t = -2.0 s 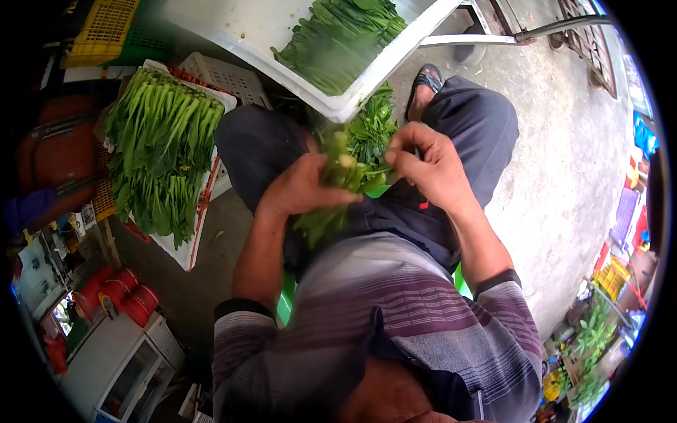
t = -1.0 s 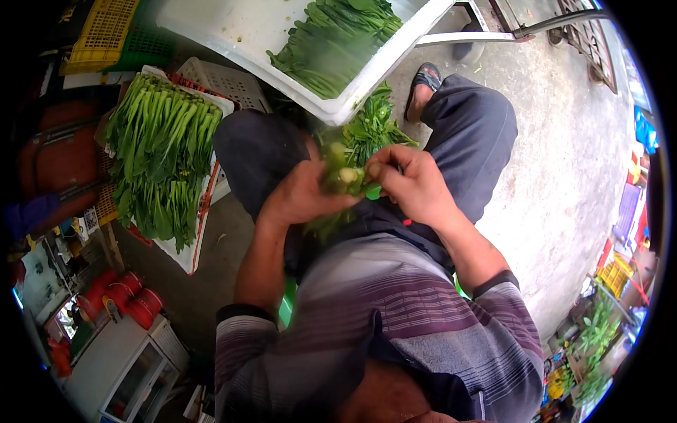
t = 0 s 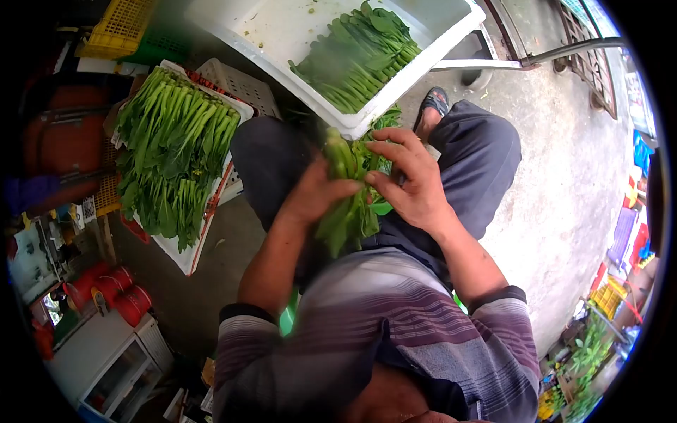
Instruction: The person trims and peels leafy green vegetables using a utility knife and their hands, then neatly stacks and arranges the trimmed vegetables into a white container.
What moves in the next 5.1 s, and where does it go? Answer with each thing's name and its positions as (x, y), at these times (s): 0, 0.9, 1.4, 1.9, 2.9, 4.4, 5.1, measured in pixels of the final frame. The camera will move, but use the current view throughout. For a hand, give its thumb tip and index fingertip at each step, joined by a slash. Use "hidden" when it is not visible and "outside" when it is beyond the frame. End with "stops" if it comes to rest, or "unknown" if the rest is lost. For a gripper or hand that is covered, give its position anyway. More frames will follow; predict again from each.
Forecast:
black and red utility knife: (402, 180) (402, 173) (397, 175) (399, 165) (433, 209) (406, 195) (424, 192)
bunch of leafy greens: (347, 190) (357, 195) (357, 207) (359, 196) (354, 183) (359, 189) (354, 194)
left hand: (356, 185)/(360, 154) (374, 201)/(378, 179) (352, 175)/(378, 178) (368, 194)/(375, 172) (369, 185)/(356, 161) (364, 184)/(370, 157) (371, 195)/(379, 178)
right hand: (378, 176)/(374, 147) (379, 174)/(375, 161) (372, 170)/(377, 173) (376, 165)/(378, 172) (418, 180)/(410, 183) (384, 194)/(389, 189) (399, 178)/(401, 176)

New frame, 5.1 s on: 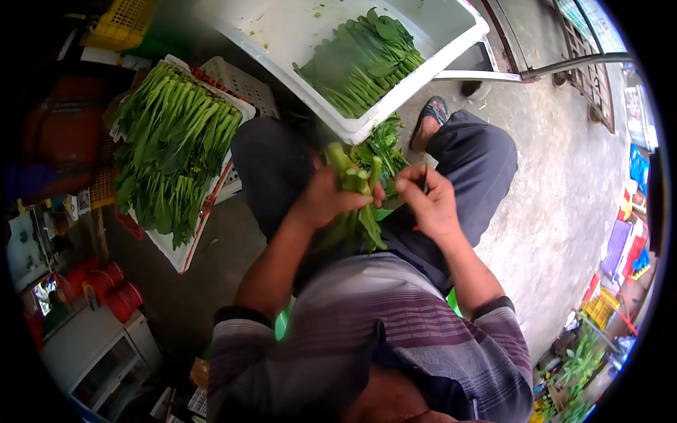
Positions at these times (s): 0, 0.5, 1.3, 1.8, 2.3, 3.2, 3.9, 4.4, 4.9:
black and red utility knife: (422, 198) (416, 194) (401, 192) (407, 198) (401, 208) (436, 186) (442, 210) (459, 191) (457, 192)
bunch of leafy greens: (353, 198) (361, 206) (359, 189) (371, 191) (371, 195) (414, 185) (448, 184) (454, 184) (448, 189)
thick leafy green stalk: hidden hidden hidden hidden hidden (338, 181) (367, 173) (364, 171) hidden
left hand: (371, 198)/(379, 183) (378, 212)/(388, 194) (363, 156)/(371, 149) (356, 153)/(375, 149) (351, 160)/(373, 154) (327, 150)/(343, 146) (351, 138)/(371, 131) (344, 135)/(370, 126) (373, 152)/(370, 135)
right hand: (398, 184)/(400, 182) (392, 183)/(384, 170) (374, 196)/(385, 173) (385, 199)/(395, 161) (381, 202)/(384, 158) (418, 184)/(422, 143) (460, 172)/(451, 155) (459, 176)/(451, 149) (452, 179)/(446, 149)

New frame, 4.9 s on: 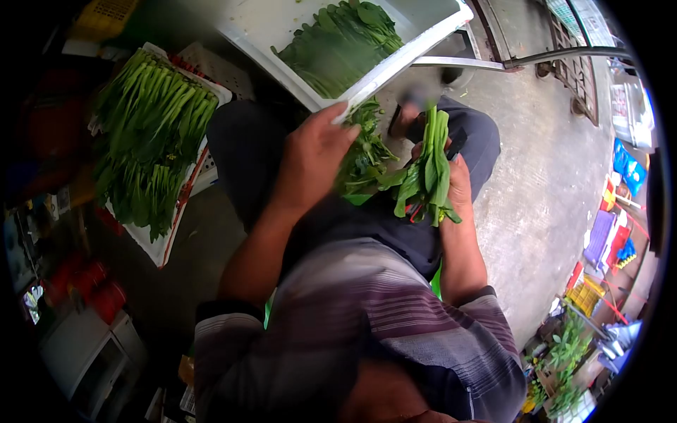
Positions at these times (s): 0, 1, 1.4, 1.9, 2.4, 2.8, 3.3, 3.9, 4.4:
black and red utility knife: (440, 172) (428, 173) (423, 182) (413, 184) (419, 204) (421, 203) (429, 178) (454, 178) (400, 177)
bunch of leafy greens: (431, 169) (408, 171) (402, 168) (395, 169) (411, 176) (418, 175) (411, 180) (432, 173) (367, 159)
left hand: (352, 130)/(350, 113) (390, 162)/(393, 159) (380, 151)/(382, 144) (379, 154)/(384, 146) (362, 143)/(370, 134) (366, 141)/(371, 136) (369, 141)/(367, 137) (344, 142)/(346, 137) (367, 186)/(369, 158)
right hand: (435, 159)/(428, 129) (414, 169)/(409, 138) (411, 165)/(406, 137) (398, 166)/(399, 148) (415, 173)/(400, 148) (419, 172)/(407, 143) (409, 175)/(397, 147) (436, 177)/(428, 140) (372, 170)/(369, 144)

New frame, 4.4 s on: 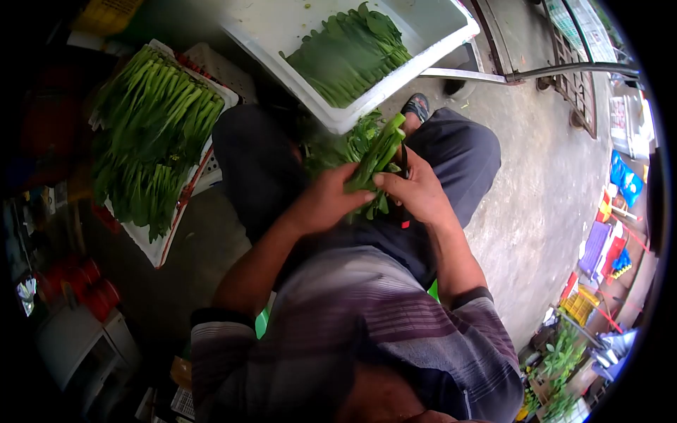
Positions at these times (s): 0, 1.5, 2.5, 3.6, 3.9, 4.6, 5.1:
black and red utility knife: (404, 188) (400, 165) (365, 141) (370, 153) (373, 180) (398, 173) (400, 154)
bunch of leafy greens: (372, 169) (359, 191) (134, 206) (135, 202) hidden hidden hidden
left hand: (372, 196)/(375, 168) (372, 198)/(368, 163) (126, 179)/(115, 171) (103, 193)/(97, 194) (89, 216)/(86, 211) (343, 57)/(337, 38) (387, 33)/(394, 23)
right hand: (378, 181)/(376, 154) (376, 158)/(372, 145) (340, 135)/(340, 136) (349, 145)/(349, 149) (366, 137)/(370, 147) (397, 135)/(395, 128) (389, 135)/(384, 129)

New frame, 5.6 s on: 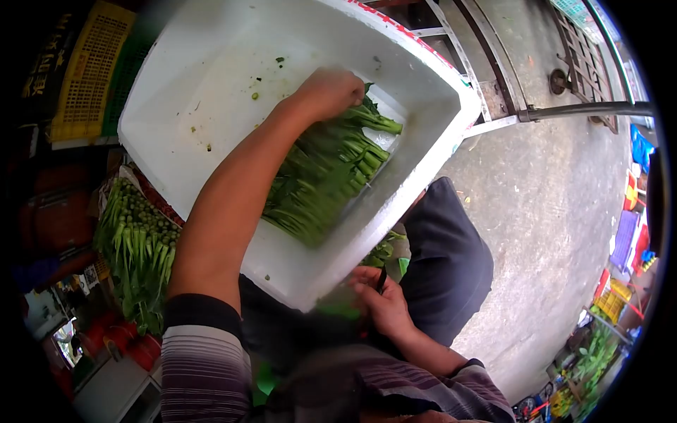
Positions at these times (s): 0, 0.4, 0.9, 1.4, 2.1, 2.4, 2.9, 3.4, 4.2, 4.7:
black and red utility knife: (376, 296) (379, 295) (379, 295) (377, 296) (405, 287) (398, 291) (396, 289) (387, 290) (416, 345) (381, 363)
broad-leafed green stalk: hidden hidden hidden hidden hidden hidden hidden (341, 90) (333, 344) (341, 354)
left hand: (352, 100)/(351, 98) (378, 125)/(374, 120) (358, 150)/(359, 141) (353, 151)/(347, 144) (369, 307)/(368, 271) (371, 119)/(373, 113) (361, 106)/(366, 105) (313, 76)/(309, 70) (331, 335)/(356, 308) (341, 338)/(363, 311)
right hand: (358, 287)/(354, 272) (360, 286)/(356, 270) (359, 287)/(355, 272) (358, 287)/(354, 272) (401, 268)/(408, 249) (399, 268)/(403, 251) (389, 272)/(393, 253) (376, 275)/(375, 260) (406, 329)/(399, 316) (356, 347)/(356, 343)

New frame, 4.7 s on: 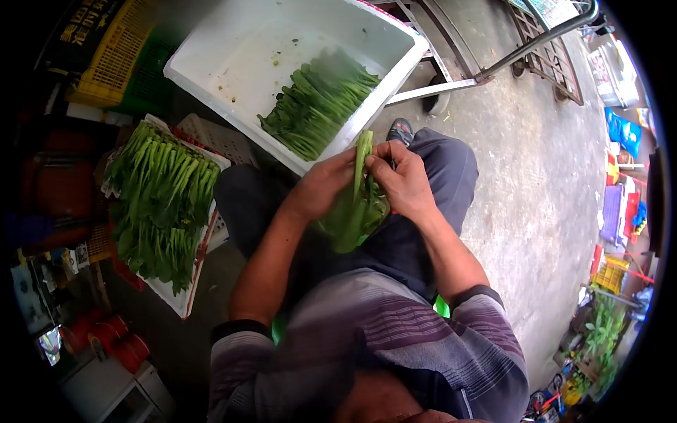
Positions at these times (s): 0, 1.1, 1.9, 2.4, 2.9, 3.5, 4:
black and red utility knife: (392, 185) (385, 189) (401, 194) (389, 190) (385, 196) (378, 216) hidden
broad-leafed green stalk: (355, 192) (337, 200) (349, 196) (351, 201) (342, 202) (342, 209) (344, 212)
left hand: (354, 168)/(369, 151) (339, 174)/(359, 166) (347, 189)/(349, 178) (351, 199)/(346, 187) (320, 204)/(324, 203) (327, 215)/(334, 215) (329, 220)/(337, 222)
right hand: (369, 160)/(368, 164) (371, 171)/(364, 174) (380, 173)/(378, 174) (372, 180)/(370, 172) (368, 193)/(363, 183) (369, 212)/(356, 188) (365, 213)/(353, 199)

